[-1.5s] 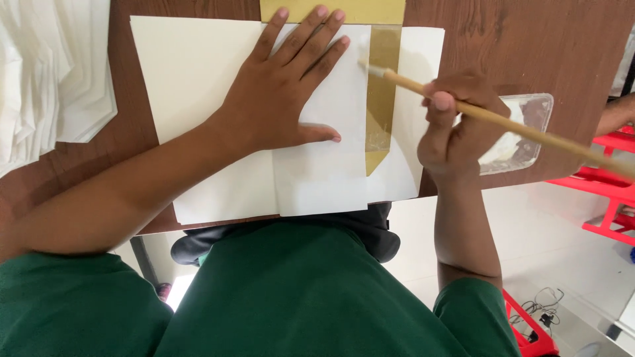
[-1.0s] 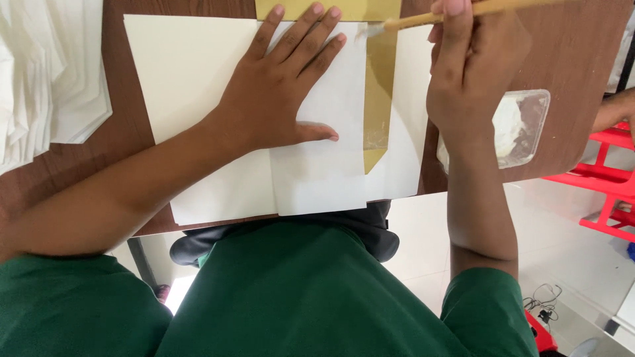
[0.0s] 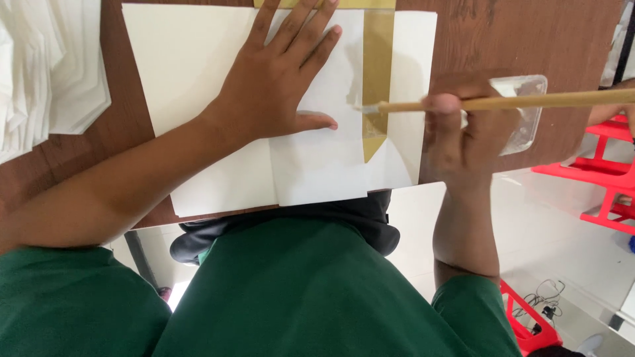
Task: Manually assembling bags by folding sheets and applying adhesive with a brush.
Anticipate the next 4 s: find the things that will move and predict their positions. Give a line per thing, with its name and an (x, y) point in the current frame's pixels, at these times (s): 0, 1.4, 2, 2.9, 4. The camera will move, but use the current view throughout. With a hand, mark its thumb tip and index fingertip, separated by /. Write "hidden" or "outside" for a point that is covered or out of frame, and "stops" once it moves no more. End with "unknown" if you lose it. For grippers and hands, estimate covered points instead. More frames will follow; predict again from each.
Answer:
wooden-handled glue brush: (501, 102) (455, 240) (454, 250) (474, 257) (499, 220)
left hand: (336, 123)/(336, 29) (345, 143)/(336, 49) (342, 141)/(333, 50) (340, 147)/(334, 50) (341, 118)/(333, 48)
right hand: (444, 93)/(433, 100) (411, 205)/(401, 191) (405, 208)/(397, 195) (437, 232)/(421, 230) (471, 214)/(457, 212)

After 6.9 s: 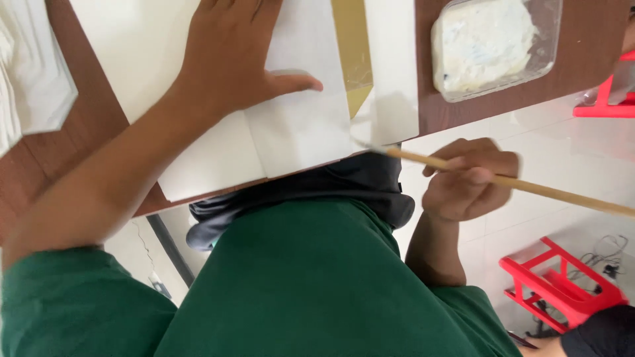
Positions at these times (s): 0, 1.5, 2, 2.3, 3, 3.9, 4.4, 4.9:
wooden-handled glue brush: (501, 180) (512, 54) (503, 48) stops
white paper bag sheet: (308, 69) (308, 69) (308, 69) (307, 66) (309, 64) (306, 60) (305, 57) (306, 54)
right hand: (481, 172)/(458, 161) (583, 74)/(583, 78) (443, 143)/(450, 127) (402, 130)/(420, 100) (372, 101)/(394, 64) (334, 8)/outside (333, 3)/(336, 8) (329, 2)/(339, 16)

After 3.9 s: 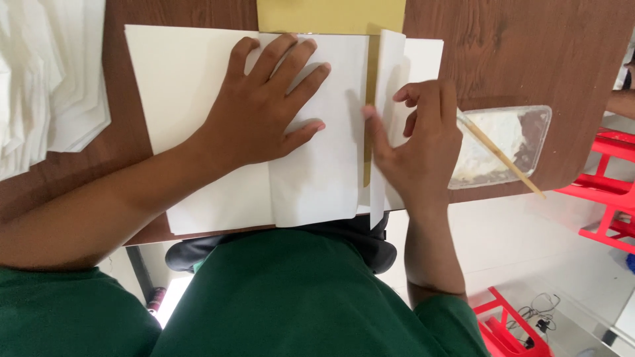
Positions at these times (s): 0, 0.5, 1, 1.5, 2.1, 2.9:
white paper bag sheet: (329, 129) (329, 126) (331, 123) (332, 123) (332, 124) (329, 152)
left hand: (323, 119)/(319, 67) (324, 117)/(320, 65) (325, 117)/(321, 64) (330, 115)/(323, 65) (333, 121)/(325, 65) (336, 171)/(343, 108)
right hand: (369, 103)/(401, 102) (367, 95)/(370, 100) (364, 92)/(370, 105) (364, 91)/(372, 104) (364, 90)/(371, 100) (358, 221)/(389, 206)

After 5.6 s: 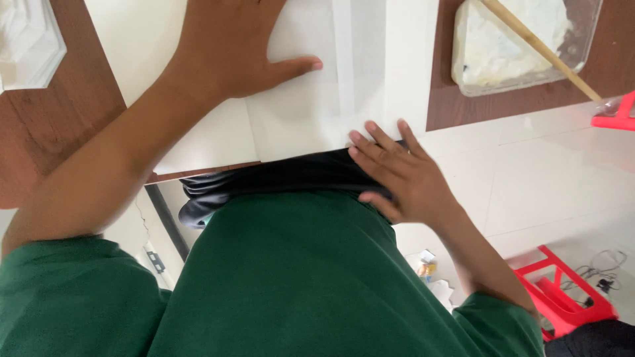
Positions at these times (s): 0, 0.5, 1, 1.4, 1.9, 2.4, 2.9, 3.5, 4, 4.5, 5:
white paper bag sheet: (313, 58) (313, 58) (303, 65) (306, 57) (314, 41) (303, 29) (300, 15) (302, 15) (299, 20) (301, 22) (311, 34)
right hand: (359, 192)/(352, 147) (379, 132)/(381, 113) (365, 149)/(365, 121) (387, 128)/(376, 112) (368, 75)/(363, 70) (349, 59)/(353, 58) (325, 28)/(334, 43) outside/(336, 25) outside/(328, 9) (300, 85)/(299, 73) (323, 176)/(302, 157)

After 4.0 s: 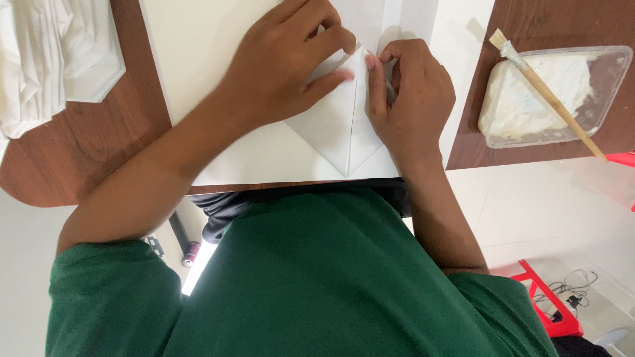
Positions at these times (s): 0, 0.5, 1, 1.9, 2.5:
left hand: (355, 66)/(342, 48) (340, 72)/(345, 55) unknown
right hand: (376, 51)/(386, 63) (348, 127)/(348, 115) (355, 207)/(338, 188) (392, 90)/(393, 87) (378, 86)/(398, 86)

